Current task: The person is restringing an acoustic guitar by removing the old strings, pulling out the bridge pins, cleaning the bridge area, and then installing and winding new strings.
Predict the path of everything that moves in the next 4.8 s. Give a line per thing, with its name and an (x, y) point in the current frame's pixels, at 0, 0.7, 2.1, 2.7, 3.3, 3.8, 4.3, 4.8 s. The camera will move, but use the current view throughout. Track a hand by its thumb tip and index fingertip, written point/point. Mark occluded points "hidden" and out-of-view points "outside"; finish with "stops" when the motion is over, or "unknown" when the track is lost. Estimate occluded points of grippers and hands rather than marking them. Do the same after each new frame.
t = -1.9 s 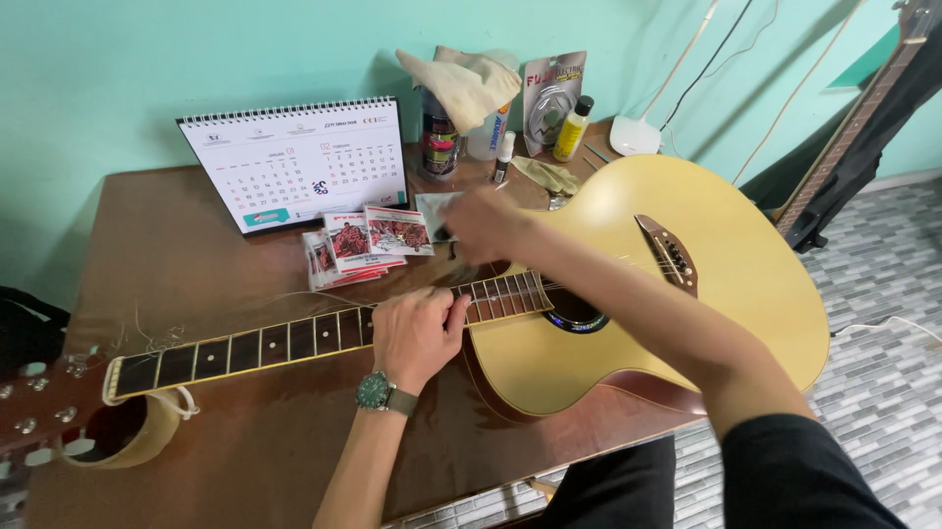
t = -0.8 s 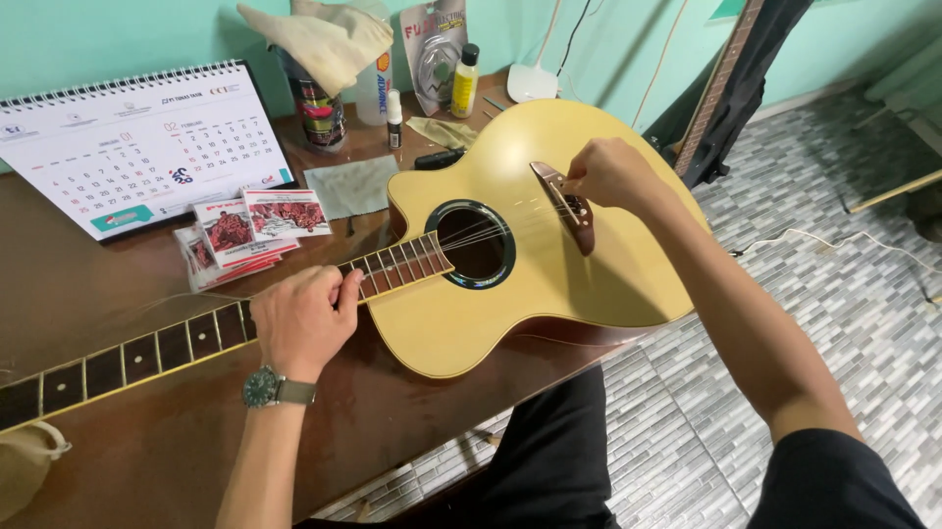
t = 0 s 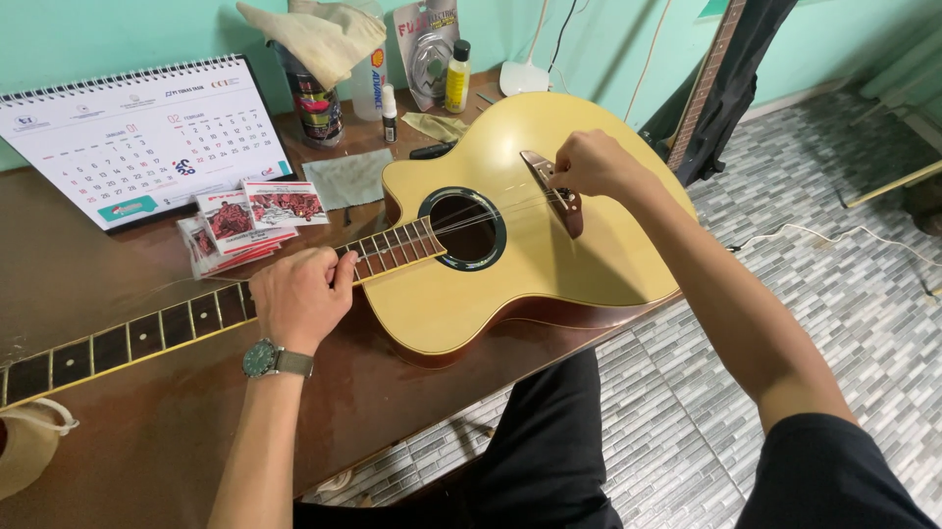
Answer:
black-handled screwdriver: (428, 151) (428, 151) (428, 151) (428, 151) (428, 151) (417, 149) (553, 103) (615, 158)
right hand: (553, 181)/(558, 180) (545, 191)/(572, 177) (550, 181)/(567, 183) (440, 139)/(453, 143) (451, 88)/(466, 94) (439, 164)/(425, 147) (579, 126)/(584, 100) (631, 169)/(627, 154)

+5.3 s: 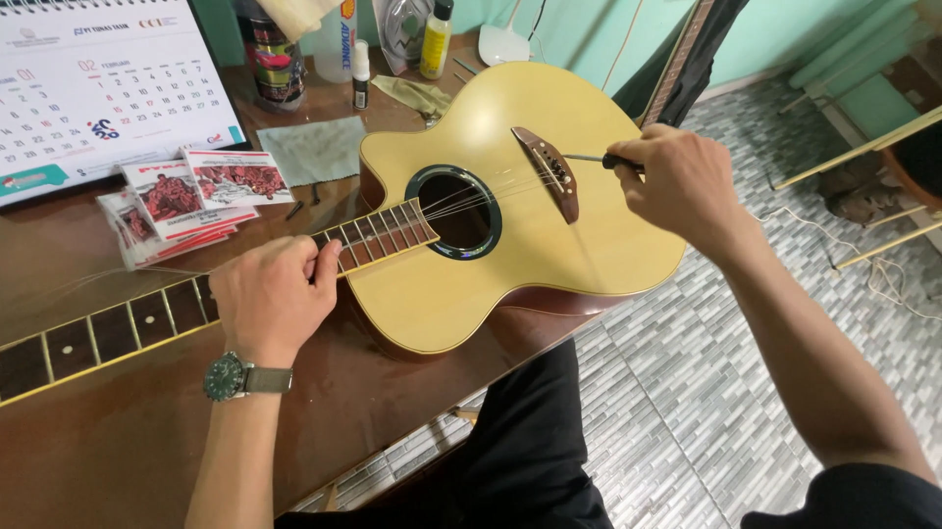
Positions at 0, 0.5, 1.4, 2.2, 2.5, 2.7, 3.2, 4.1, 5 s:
black-handled screwdriver: (609, 160) (600, 148) (601, 161) (619, 172) (618, 178) (616, 179) (596, 175) stops
right hand: (619, 172)/(610, 155) (621, 143)/(603, 142) (615, 160)/(599, 155) (625, 183)/(617, 165) (624, 193)/(616, 171) (620, 192)/(614, 174) (600, 187)/(594, 172) (602, 178)/(601, 185) (594, 179)/(597, 182)

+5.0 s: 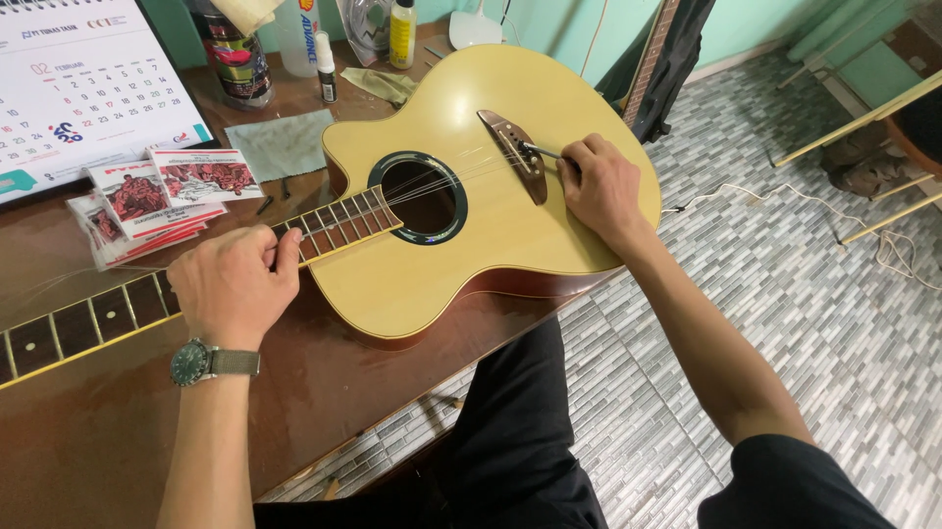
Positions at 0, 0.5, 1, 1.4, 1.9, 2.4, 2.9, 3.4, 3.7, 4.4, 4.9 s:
black-handled screwdriver: (556, 157) (548, 147) (549, 139) (511, 169) (515, 162) (494, 156) (503, 148) (488, 140) stops
right hand: (562, 160)/(566, 162) (553, 151)/(553, 159) (562, 175)/(559, 144) (515, 192)/(519, 173) (523, 186)/(520, 175) (501, 189)/(513, 167) (508, 184)/(515, 177) (507, 169)/(505, 187) (503, 170)/(506, 167) (498, 161)/(500, 174) (496, 167)/(504, 153)

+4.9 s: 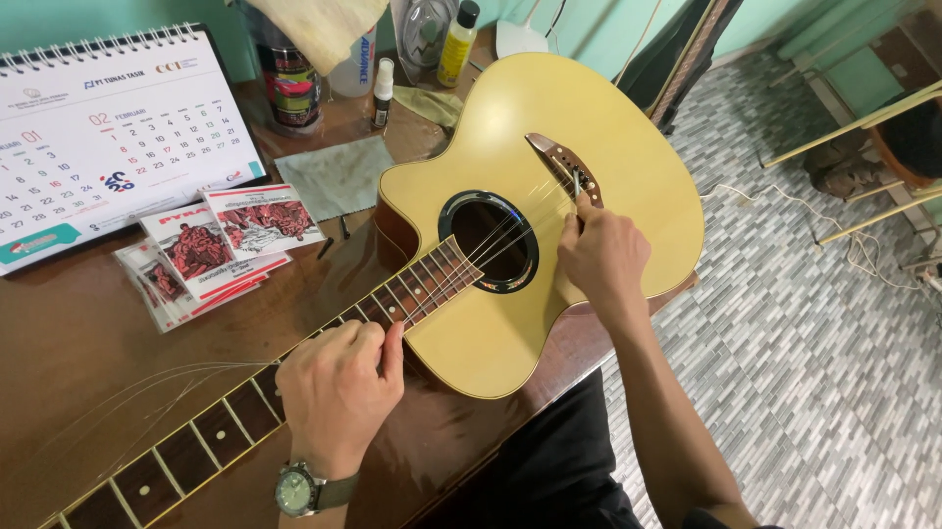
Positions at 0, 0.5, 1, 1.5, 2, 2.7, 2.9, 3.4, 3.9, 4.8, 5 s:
black-handled screwdriver: (577, 194) (574, 191) (573, 191) (572, 188) (573, 186) (418, 123) (351, 131) (379, 153) stops
black bridge pin: (571, 165) (571, 165) (571, 165) (571, 165) (571, 165) (568, 166) (567, 167) (565, 168) (562, 174) (577, 164) (498, 143)
left hand: (396, 319)/(367, 373) (379, 312)/(353, 340) (385, 312)/(355, 350) (383, 314)/(352, 356) (383, 312)/(352, 352) (378, 312)/(351, 341) (376, 310)/(350, 341) (370, 309)/(338, 323) (373, 309)/(342, 324) stops
right hand: (577, 218)/(578, 198) (581, 209)/(583, 233) (574, 210)/(568, 225) (571, 216)/(576, 195) (565, 216)/(579, 191) (427, 130)/(415, 132) (379, 132)/(340, 115) (573, 159)/(581, 170) (599, 176)/(588, 176) (567, 161)/(598, 168) (516, 162)/(509, 143)

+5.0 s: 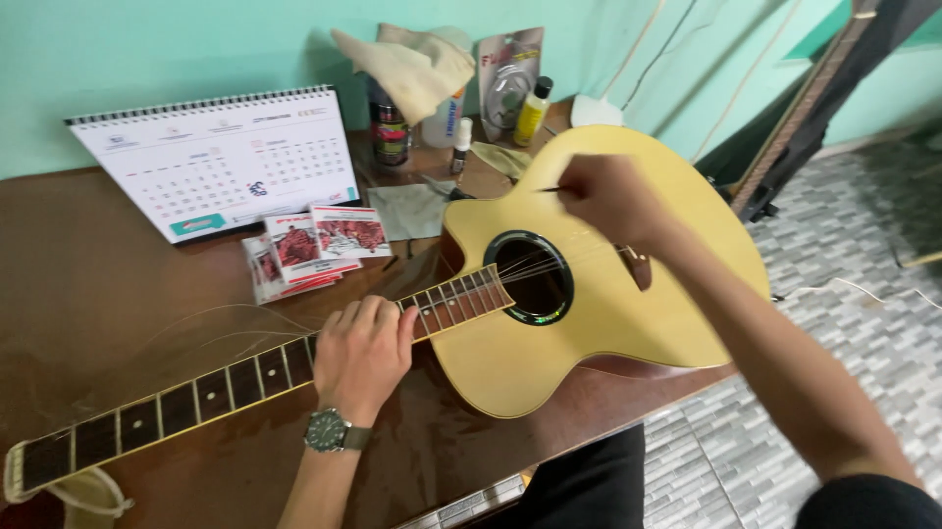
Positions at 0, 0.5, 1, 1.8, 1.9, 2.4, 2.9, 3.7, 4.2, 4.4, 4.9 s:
black bridge pin: (551, 190) (385, 241) (396, 248) stops
black bridge pin: hidden hidden (634, 234) (642, 239) (641, 240) (640, 240) (474, 218) (400, 255) stops
left hand: (418, 310)/(389, 323) (418, 311)/(388, 322) (414, 311)/(386, 327) (381, 318)/(357, 333) stops
right hand: (561, 206)/(559, 190) (400, 239)/(391, 242) (644, 243)/(633, 243) (648, 247)/(633, 236) (647, 248)/(637, 241) (640, 251)/(646, 248) (478, 218)/(474, 215) (636, 254)/(630, 241) (635, 259)/(639, 245) (640, 259)/(640, 243) (618, 246)/(624, 254)

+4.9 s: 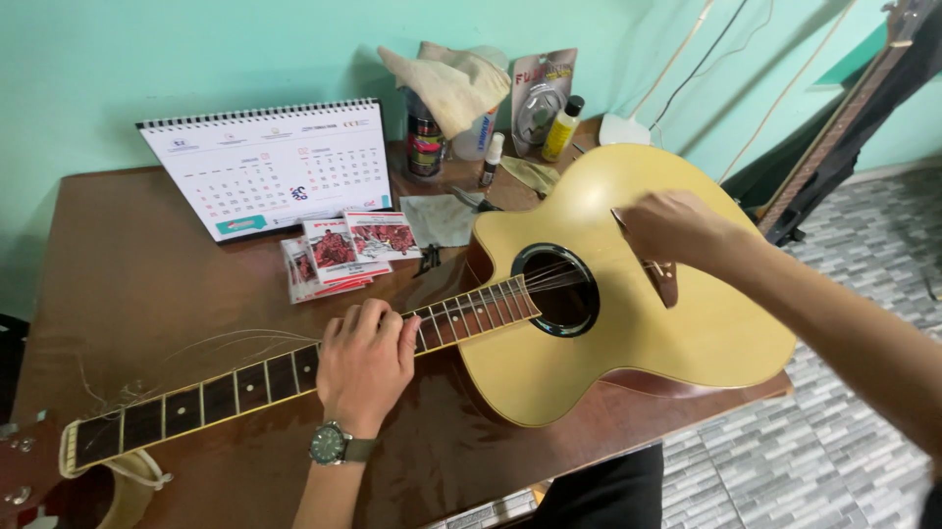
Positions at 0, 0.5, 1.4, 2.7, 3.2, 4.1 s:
black-handled screwdriver: (483, 204) (470, 190) (692, 310) (629, 297) (627, 281) (622, 276)
left hand: (420, 319)/(393, 334) (417, 316)/(395, 331) (409, 326)/(387, 346) (411, 324)/(387, 354) (402, 326)/(376, 361) (399, 324)/(376, 356)
right hand: (647, 259)/(652, 268) (480, 187)/(476, 186) (691, 323)/(693, 295) (629, 289)/(636, 282) (618, 301)/(608, 284) (598, 291)/(595, 276)

